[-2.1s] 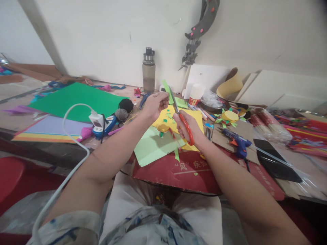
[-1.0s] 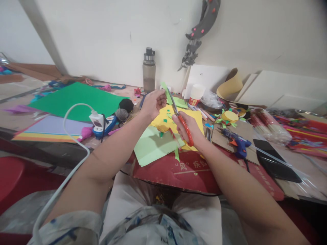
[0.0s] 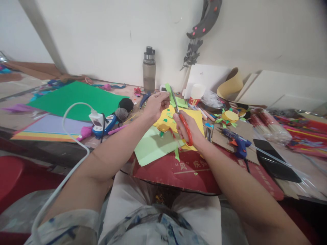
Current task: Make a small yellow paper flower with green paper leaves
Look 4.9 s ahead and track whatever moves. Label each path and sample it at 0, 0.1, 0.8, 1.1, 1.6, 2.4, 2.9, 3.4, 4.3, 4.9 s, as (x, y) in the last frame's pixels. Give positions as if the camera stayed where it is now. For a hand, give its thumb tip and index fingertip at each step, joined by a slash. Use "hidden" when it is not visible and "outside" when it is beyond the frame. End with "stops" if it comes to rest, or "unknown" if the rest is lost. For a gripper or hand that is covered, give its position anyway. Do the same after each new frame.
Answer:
red and yellow handled scissors: (179, 114) (179, 114) (179, 113) (180, 113) (180, 113) (180, 113) (184, 111) (194, 103) (201, 103) (200, 103)
light green paper strip: (170, 94) (170, 94) (171, 96) (172, 97) (172, 97) (174, 99) (173, 99) (178, 116) (182, 113) (181, 110)
left hand: (171, 92)/(166, 97) (172, 92)/(166, 97) (173, 94)/(168, 98) (175, 94)/(169, 99) (175, 94)/(169, 99) (175, 97)/(171, 100) (175, 96)/(171, 100) (181, 114)/(177, 116) (184, 114)/(181, 116) (183, 108)/(179, 110)
right hand: (170, 115)/(177, 122) (170, 115)/(177, 122) (170, 116)/(177, 121) (171, 114)/(178, 121) (170, 113)/(178, 121) (174, 110)/(176, 120) (173, 110)/(182, 116) (181, 109)/(187, 102) (186, 105)/(193, 101) (184, 106)/(191, 100)

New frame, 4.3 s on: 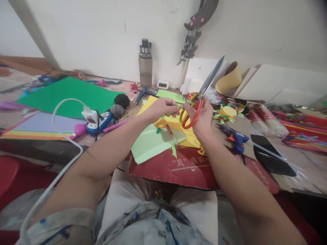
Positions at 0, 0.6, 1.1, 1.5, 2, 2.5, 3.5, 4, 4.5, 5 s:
red and yellow handled scissors: (198, 98) (197, 99) (203, 99) (200, 99) (183, 109) (181, 109) (177, 109) stops
light green paper strip: (179, 109) (177, 105) (182, 104) (181, 101) (164, 84) (164, 86) (157, 86) stops
left hand: (181, 110)/(178, 112) (180, 104)/(175, 106) (186, 102)/(179, 104) (181, 99)/(176, 103) (165, 83)/(165, 84) (166, 86)/(167, 85) (161, 91)/(159, 91) stops
right hand: (182, 101)/(190, 96) (181, 102)/(188, 95) (186, 100)/(195, 92) (188, 100)/(192, 94) (172, 107)/(176, 105) (171, 107)/(175, 112) (170, 110)/(179, 118) (170, 112)/(180, 120) stops

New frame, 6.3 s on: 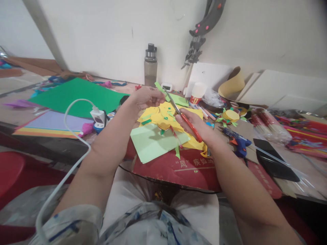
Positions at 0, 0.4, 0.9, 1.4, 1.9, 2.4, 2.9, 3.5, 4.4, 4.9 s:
red and yellow handled scissors: (180, 114) (193, 103) (194, 104) (194, 103) (182, 111) stops
light green paper strip: (163, 91) (174, 101) (182, 106) (177, 100) (165, 90) (169, 94) stops
left hand: (166, 96)/(163, 97) (178, 107)/(174, 108) (181, 109)/(177, 109) (177, 100)/(174, 102) (163, 90)/(160, 90) (168, 95)/(167, 96) stops
right hand: (172, 117)/(178, 121) (180, 107)/(183, 104) (181, 109)/(185, 104) (184, 102)/(187, 103) (177, 112)/(181, 121) stops

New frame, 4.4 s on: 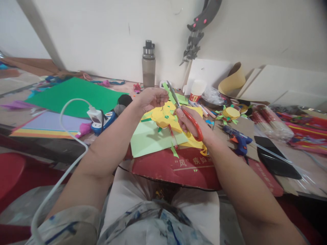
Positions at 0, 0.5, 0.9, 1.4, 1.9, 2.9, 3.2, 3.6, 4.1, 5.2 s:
red and yellow handled scissors: (180, 108) (180, 109) (179, 109) (180, 108) (180, 109) (182, 107) (190, 101) (197, 98) (197, 101) (195, 99)
light green paper strip: (169, 93) (169, 93) (169, 93) (170, 94) (171, 95) (171, 97) (171, 97) (177, 103) (180, 104) (176, 98)
left hand: (167, 93)/(166, 94) (168, 93)/(166, 94) (169, 94)/(166, 95) (169, 94)/(166, 95) (170, 96)/(167, 97) (170, 96)/(167, 97) (170, 96)/(167, 97) (175, 98)/(172, 100) (180, 100)/(175, 101) (179, 97)/(172, 99)
right hand: (174, 108)/(181, 120) (174, 108)/(181, 121) (174, 108)/(180, 119) (173, 109)/(177, 119) (173, 109)/(178, 119) (174, 105)/(179, 116) (182, 98)/(183, 104) (181, 102)/(187, 97) (182, 102)/(187, 95) (184, 96)/(185, 96)

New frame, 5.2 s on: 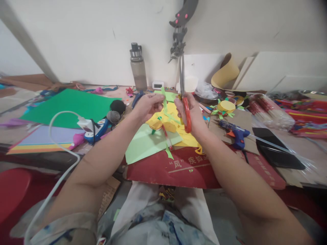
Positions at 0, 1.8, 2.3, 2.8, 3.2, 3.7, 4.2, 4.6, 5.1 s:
red and yellow handled scissors: (183, 98) (173, 117) (173, 117) (176, 115) (177, 120) stops
light green paper strip: (165, 99) (149, 107) (149, 108) (158, 105) (162, 105) (170, 107) (166, 123) (177, 106) (183, 104)
round yellow paper flower with dark green strip: (156, 124) (156, 124) (156, 124) (156, 124) (156, 124) (156, 124) (158, 125) (163, 111) (174, 102)
left hand: (167, 97)/(161, 101) (150, 107)/(149, 102) (151, 107)/(149, 105) (160, 98)/(155, 101) (165, 98)/(158, 101) (168, 105)/(163, 106) (158, 125)/(154, 119) (164, 112)/(160, 107) (175, 108)/(170, 104)
right hand: (171, 97)/(175, 96) (163, 124)/(174, 125) (164, 123)/(174, 124) (176, 119)/(178, 114) (171, 110)/(172, 111) (168, 109)/(173, 113) (165, 123)/(169, 125) (175, 105)/(178, 108) (177, 104)/(180, 108)

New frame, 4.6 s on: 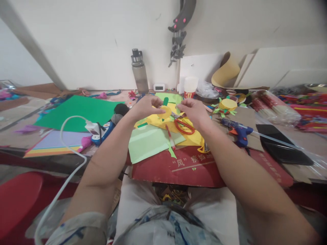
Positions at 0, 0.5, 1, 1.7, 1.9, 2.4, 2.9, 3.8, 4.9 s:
light green paper strip: (178, 107) (183, 104) (177, 108) (176, 114) (173, 115) (171, 116) (171, 115) stops
round yellow paper flower with dark green strip: (164, 112) (174, 103) (166, 97) (167, 99) (166, 99) (164, 98) (164, 100) (163, 98) (158, 99)
left hand: (166, 113)/(162, 108) (175, 108)/(171, 105) (168, 99)/(162, 95) (163, 102)/(168, 103) (162, 101)/(166, 101) (162, 102)/(164, 101) (165, 97)/(164, 95) (167, 102)/(160, 97) (163, 96)/(161, 98)
right hand: (175, 106)/(179, 109) (177, 105)/(181, 108) (175, 107)/(180, 111) (175, 114)/(175, 117) (174, 115)/(175, 119) (173, 118)/(173, 121) stops

